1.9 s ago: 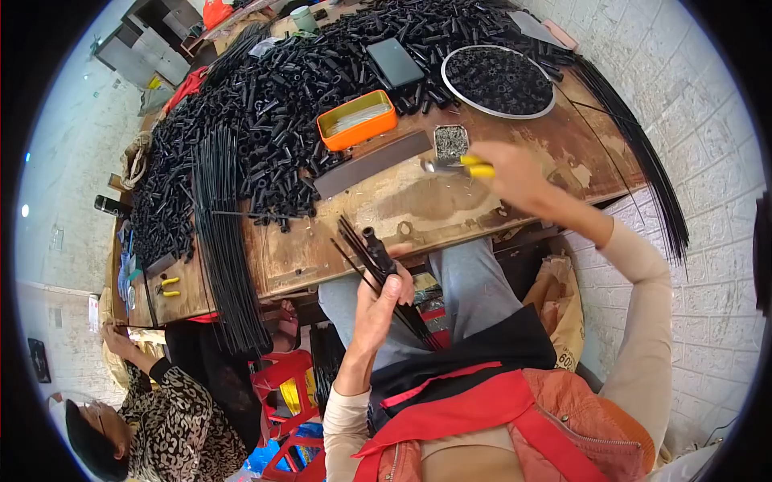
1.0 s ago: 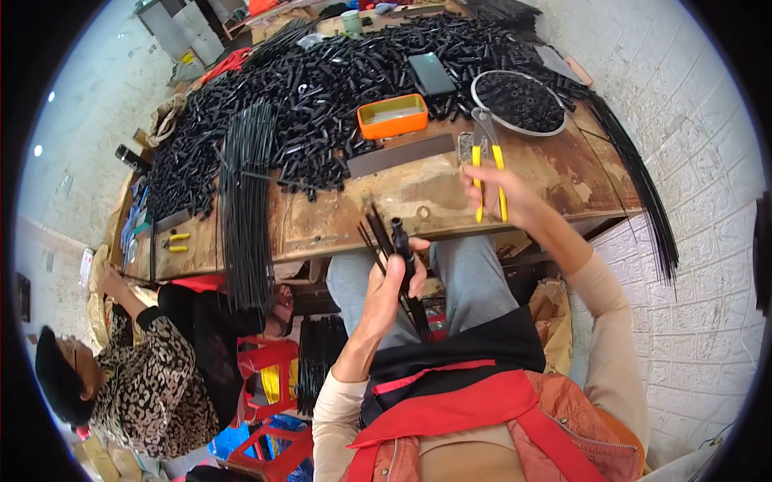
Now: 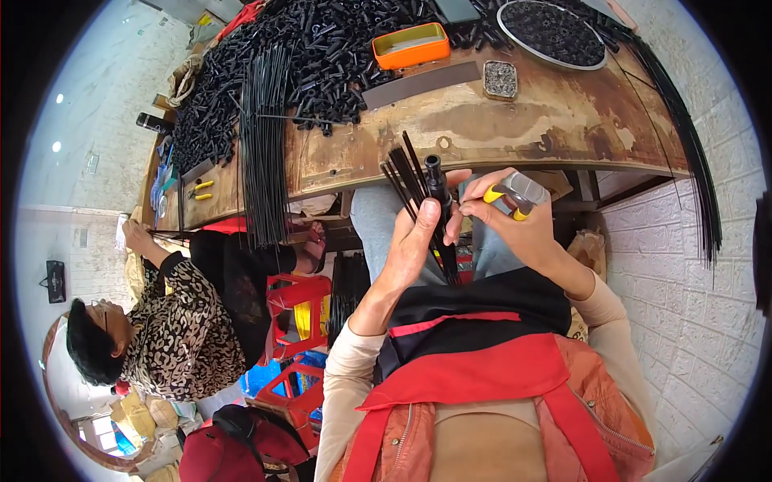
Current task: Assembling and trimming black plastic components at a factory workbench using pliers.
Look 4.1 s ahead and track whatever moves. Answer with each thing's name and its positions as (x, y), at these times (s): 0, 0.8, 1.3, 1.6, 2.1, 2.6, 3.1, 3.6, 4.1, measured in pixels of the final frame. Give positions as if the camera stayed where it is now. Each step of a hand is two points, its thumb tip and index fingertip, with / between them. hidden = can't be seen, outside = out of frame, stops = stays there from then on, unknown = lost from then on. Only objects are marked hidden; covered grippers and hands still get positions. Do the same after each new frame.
yellow-handled pliers: (511, 199) (495, 208) (492, 206) (486, 205) (500, 201) (493, 219) (495, 214) (496, 230) (498, 227)
black umbrella rib assembly with runner: (437, 223) (436, 221) (430, 222) (424, 222) (429, 221) (427, 220) (416, 220) (421, 229) (422, 228)
left hand: (432, 199)/(459, 176) (441, 201)/(464, 177) (433, 205)/(459, 178) (421, 208)/(456, 181) (423, 207)/(457, 178) (425, 201)/(454, 173) (401, 197)/(450, 177) (408, 210)/(450, 207) (410, 214)/(457, 214)
right hand: (472, 211)/(477, 196) (473, 211)/(474, 198) (466, 213)/(464, 203) (465, 217)/(457, 204) (467, 204)/(463, 191) (465, 216)/(461, 200) (495, 229)/(501, 227) (498, 245)/(502, 251) (502, 241)/(498, 233)

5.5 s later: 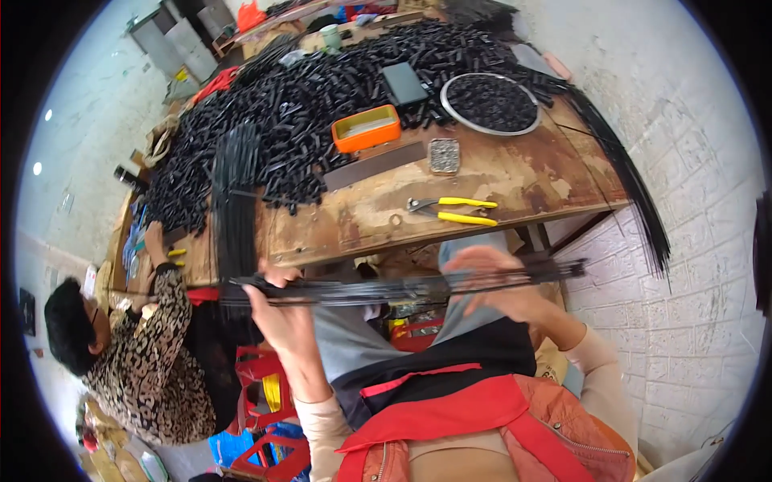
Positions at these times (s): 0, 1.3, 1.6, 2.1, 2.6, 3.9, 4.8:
black umbrella rib assembly with runner: (404, 289) (406, 301) (407, 308) (407, 310) (435, 287) (426, 287) (424, 304)
small black plastic notched cap: hidden hidden hidden hidden hidden (440, 226) (438, 247)
left hand: (239, 286)/(263, 269) (412, 284)/(401, 279) (407, 289)/(401, 281) (409, 298)/(408, 294) (443, 275)/(442, 263) (440, 263)/(443, 237) (436, 270)/(438, 259)
right hand: (475, 299)/(459, 258) (408, 283)/(420, 266) (418, 293)/(423, 273) (433, 300)/(432, 283) (461, 258)/(460, 248) (455, 222)/(440, 218) (446, 244)/(441, 238)

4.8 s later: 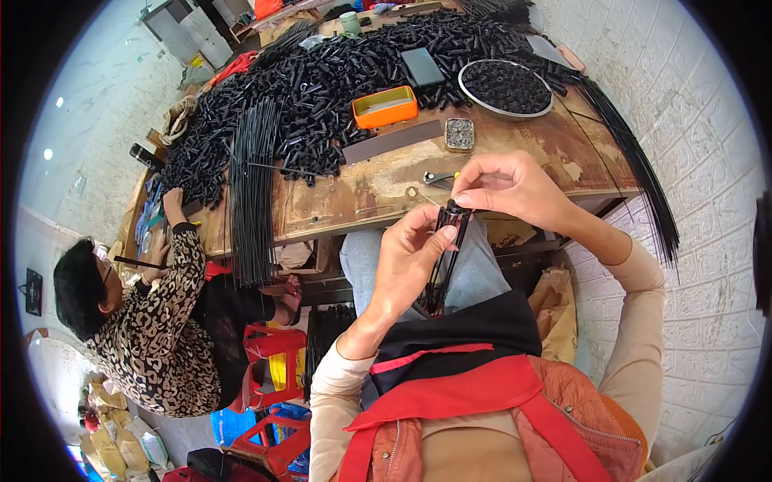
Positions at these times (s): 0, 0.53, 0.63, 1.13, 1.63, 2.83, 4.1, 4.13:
black umbrella rib assembly with runner: (442, 263) (454, 260) (456, 259) (471, 261) (454, 235) (406, 261) (406, 218) (407, 218)
small black plastic notched cap: (457, 206) (482, 210) (485, 211) (501, 218) (458, 200) (375, 207) (391, 182) (393, 183)
left hand: (454, 231)/(456, 221) (468, 231)/(471, 220) (470, 230)/(473, 218) (486, 234)/(490, 226) (464, 226)/(445, 208) (388, 214)/(383, 192) (402, 188)/(397, 165) (405, 189)/(402, 168)
right hand: (465, 203)/(461, 198) (489, 231)/(495, 209) (492, 230)/(496, 207) (506, 235)/(513, 212) (460, 215)/(464, 190) (395, 246)/(393, 240) (471, 207)/(475, 190) (472, 205)/(475, 187)

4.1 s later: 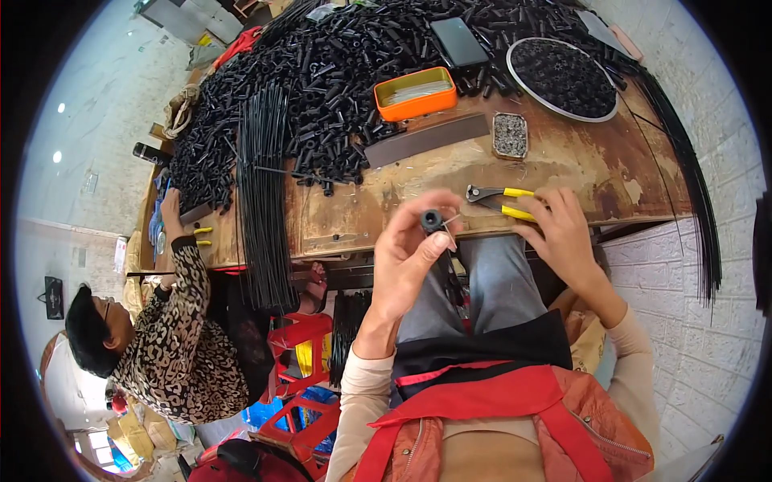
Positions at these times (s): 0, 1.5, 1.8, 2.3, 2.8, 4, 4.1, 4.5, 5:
yellow-handled pliers: (509, 201) (525, 437) (539, 399) (560, 390) (565, 371) (505, 340) (517, 286) (500, 139) (524, 101)
black umbrella rib assembly with runner: (449, 270) (458, 362) (465, 355) (472, 346) (474, 341) (453, 330) (441, 313) (454, 291) (441, 331)
small black plastic notched cap: (432, 221) (448, 345) (448, 321) (460, 308) (461, 301) (431, 299) (407, 276) (431, 252) (426, 285)
left hand: (449, 234)/(444, 196) (474, 367)/(489, 322) (484, 353)/(492, 302) (491, 336)/(498, 288) (491, 326)/(501, 281) (452, 306)/(452, 286) (438, 285)/(439, 249) (447, 261)/(448, 214) (428, 295)/(449, 236)
right hand: (522, 228)/(528, 207) (526, 380)/(509, 348) (538, 337)/(540, 302) (545, 326)/(548, 294) (549, 322)/(553, 291) (500, 317)/(513, 305) (514, 264)/(513, 249) (522, 139)/(514, 130) (513, 116)/(516, 119)

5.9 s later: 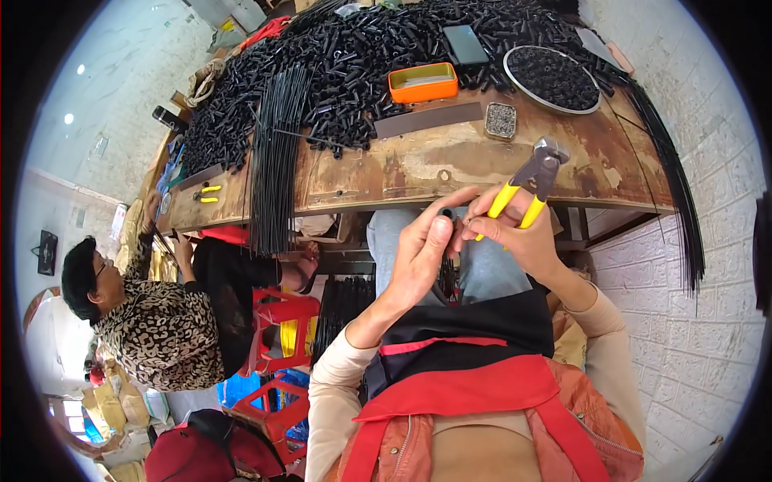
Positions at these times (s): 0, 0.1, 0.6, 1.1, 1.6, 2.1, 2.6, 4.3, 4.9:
yellow-handled pliers: (525, 189) (533, 193) (521, 176) (507, 196) (482, 197) (488, 209) (481, 240) (550, 152) (561, 159)
black umbrella rib assembly with runner: (449, 268) (454, 269) (454, 262) (435, 268) (428, 266) (432, 266) (425, 257) (143, 193) hidden
small black plastic notched cap: (446, 217) (455, 218) (445, 210) (425, 217) (425, 217) (428, 219) (421, 204) (138, 183) hidden
left hand: (445, 217)/(468, 191) (455, 217)/(477, 192) (442, 210)/(468, 188) (411, 212)/(448, 184) (413, 216)/(447, 192) (421, 222)/(443, 185) (401, 203)/(441, 208) (181, 179)/(221, 187) (368, 288)/(370, 286)
right hand: (477, 226)/(479, 210) (482, 228)/(483, 212) (489, 203)/(481, 198) (460, 223)/(460, 213) (447, 221)/(443, 219) (444, 224)/(447, 215) (487, 257)/(481, 243) (556, 168)/(560, 150) (648, 100)/(648, 101)

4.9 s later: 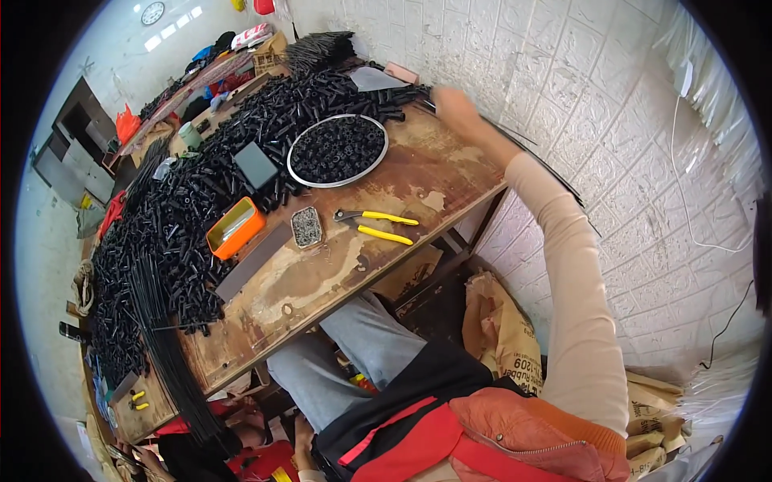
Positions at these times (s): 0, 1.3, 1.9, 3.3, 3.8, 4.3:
bunch of thin black rods: (489, 127) (516, 99) (358, 67) (225, 329) (226, 335) (210, 304)
left hand: (308, 413)/(309, 410) (314, 412)/(315, 406) (274, 341)/(276, 319) (221, 333)/(242, 306) (214, 347)/(252, 321) (209, 313)/(240, 294)
right hand: (436, 98)/(438, 97) (491, 93)/(491, 90) (342, 37)/(346, 53) (161, 274)/(157, 273) (165, 295)/(166, 300) (236, 357)/(232, 350)

